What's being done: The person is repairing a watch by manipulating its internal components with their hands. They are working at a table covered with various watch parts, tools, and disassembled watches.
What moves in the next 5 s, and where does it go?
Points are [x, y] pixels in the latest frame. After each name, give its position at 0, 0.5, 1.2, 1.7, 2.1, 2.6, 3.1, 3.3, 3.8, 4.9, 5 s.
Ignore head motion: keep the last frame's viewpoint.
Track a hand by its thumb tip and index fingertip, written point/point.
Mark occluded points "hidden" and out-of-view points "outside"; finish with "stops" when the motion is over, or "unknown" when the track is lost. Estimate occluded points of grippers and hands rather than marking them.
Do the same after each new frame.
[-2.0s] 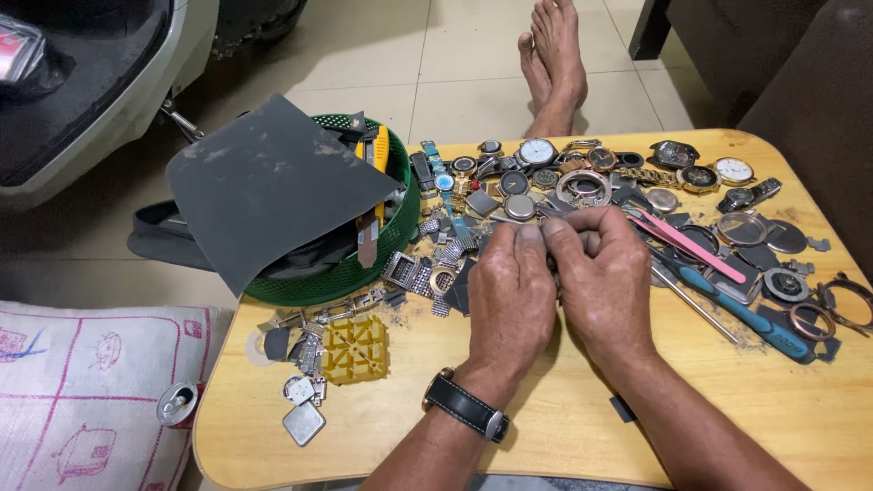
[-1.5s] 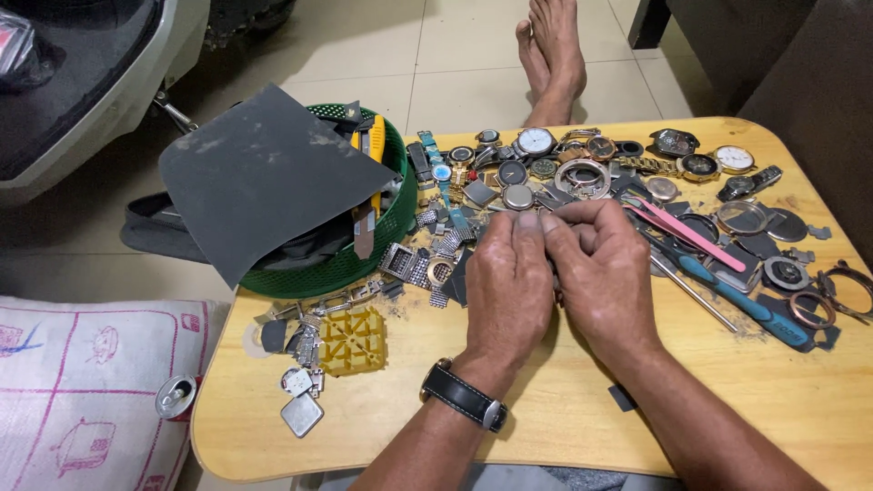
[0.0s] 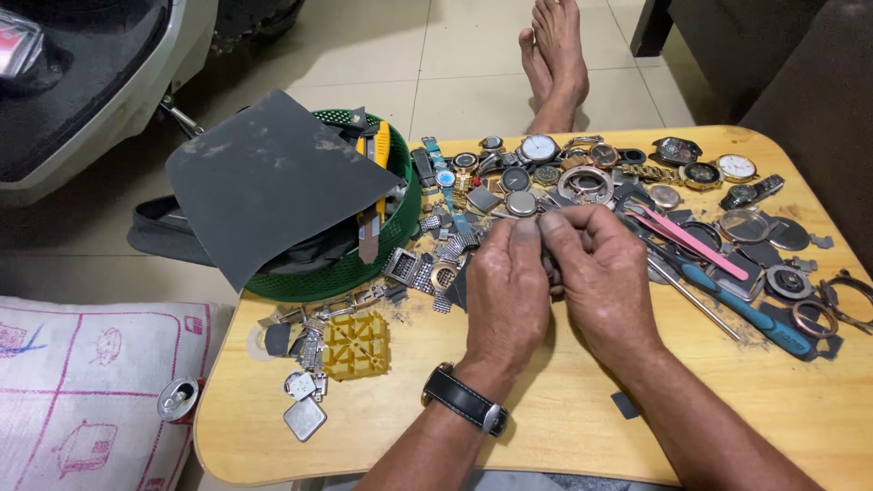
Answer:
left hand: [520, 224]/[552, 239] [518, 222]/[541, 239] [519, 223]/[550, 241] [517, 225]/[548, 240] [524, 218]/[548, 244] [517, 222]/[547, 246] [526, 221]/[552, 247] [524, 218]/[552, 249] [539, 224]/[555, 257] [548, 222]/[555, 253] [548, 224]/[554, 252]
right hand: [549, 220]/[545, 220] [544, 227]/[545, 223] [556, 218]/[563, 223] [561, 214]/[569, 214] [549, 226]/[555, 224] [551, 225]/[558, 226] [553, 232]/[552, 222] [558, 225]/[560, 215] [556, 230]/[556, 229] [552, 221]/[551, 220] [554, 222]/[554, 221]

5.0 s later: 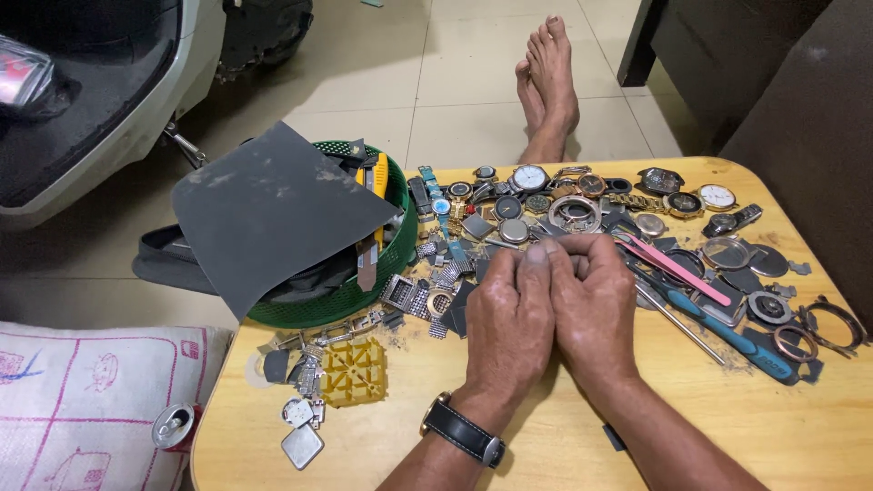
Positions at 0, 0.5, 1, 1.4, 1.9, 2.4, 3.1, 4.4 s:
right hand: [544, 248]/[545, 247] [547, 245]/[549, 247] [545, 256]/[546, 250] [548, 249]/[542, 246] [545, 252]/[551, 239] [557, 240]/[567, 231] [545, 244]/[539, 236] [541, 250]/[548, 241]

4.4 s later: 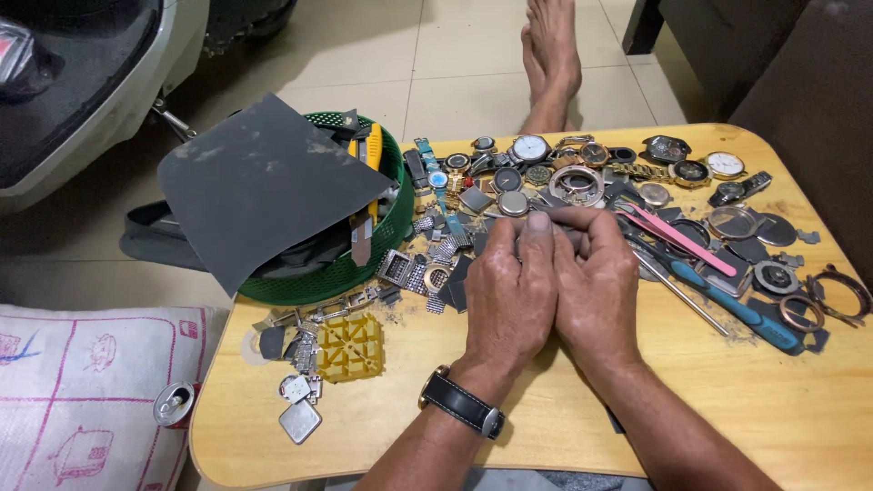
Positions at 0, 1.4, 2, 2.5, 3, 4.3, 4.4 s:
left hand: [540, 213]/[545, 241] [546, 216]/[547, 238] [550, 218]/[549, 239] [529, 205]/[539, 232] [532, 205]/[546, 237] [522, 223]/[543, 243] [523, 219]/[544, 240]

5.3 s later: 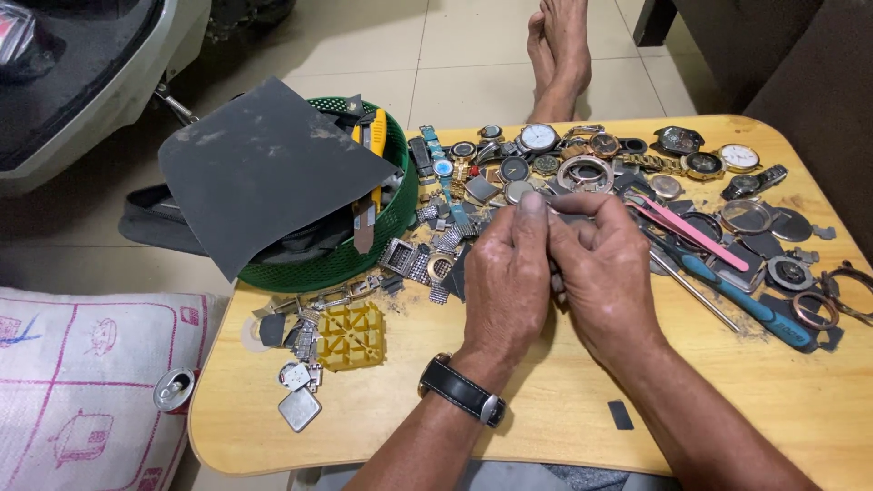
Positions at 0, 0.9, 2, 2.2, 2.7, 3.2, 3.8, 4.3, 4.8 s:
left hand: [536, 196]/[556, 234] [540, 199]/[562, 231] [550, 202]/[557, 229] [540, 194]/[560, 225] [536, 196]/[561, 230] [531, 218]/[548, 239] [541, 209]/[556, 241] [530, 202]/[554, 239] [531, 202]/[549, 239]
right hand: [544, 214]/[558, 204] [558, 205]/[563, 203] [562, 207]/[567, 197] [556, 215]/[556, 203] [554, 215]/[553, 206] [551, 212]/[555, 205] [563, 205]/[566, 198] [541, 217]/[555, 209] [550, 216]/[555, 208]

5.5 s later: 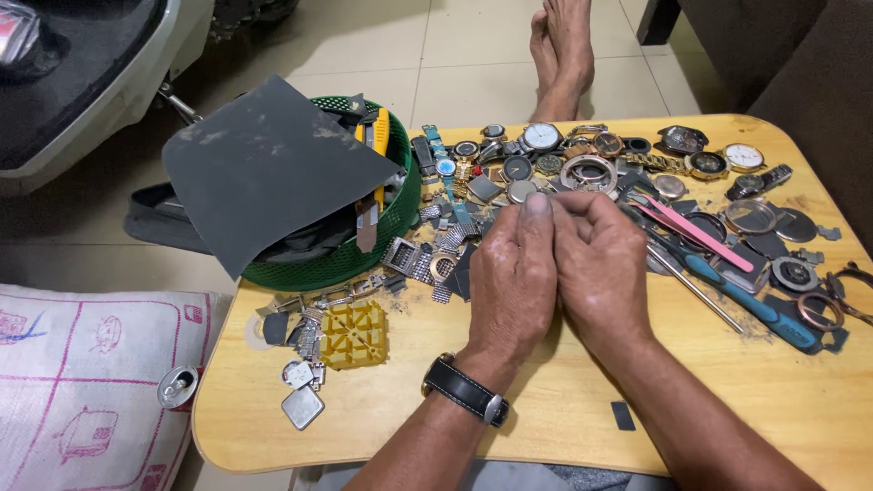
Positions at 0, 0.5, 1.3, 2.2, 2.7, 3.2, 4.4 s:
small silver watch case: hidden hidden [549, 251] [556, 253] [551, 252] [544, 233] [531, 229]
left hand: [540, 197]/[557, 226] [531, 196]/[554, 230] [522, 211]/[546, 224] [529, 213]/[553, 232] [520, 208]/[545, 228] [529, 231]/[550, 210] [526, 237]/[551, 225]
right hand: [550, 200]/[549, 197] [561, 207]/[561, 203] [547, 209]/[562, 205] [554, 205]/[564, 193] [543, 208]/[557, 197] [558, 202]/[568, 191] [552, 217]/[559, 198]

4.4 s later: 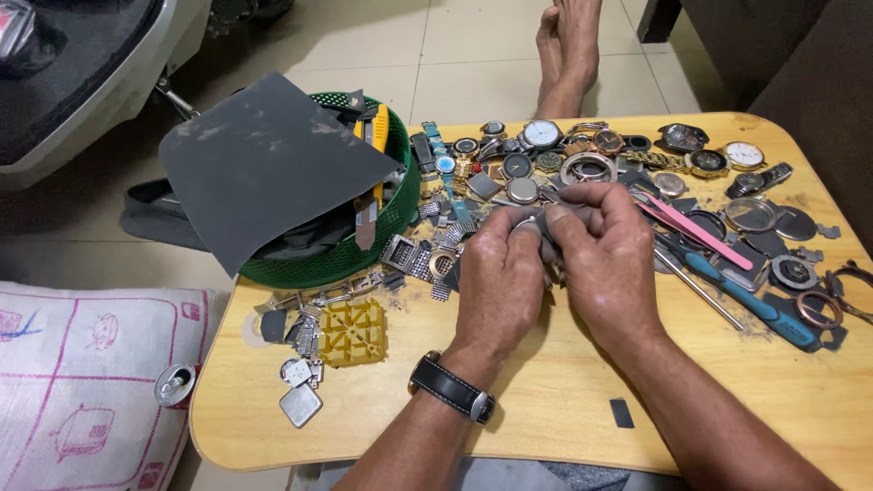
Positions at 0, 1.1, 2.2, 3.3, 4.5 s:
small folded gray sandpaper piece: [547, 222] [554, 213] [553, 221] [564, 213] [563, 213]

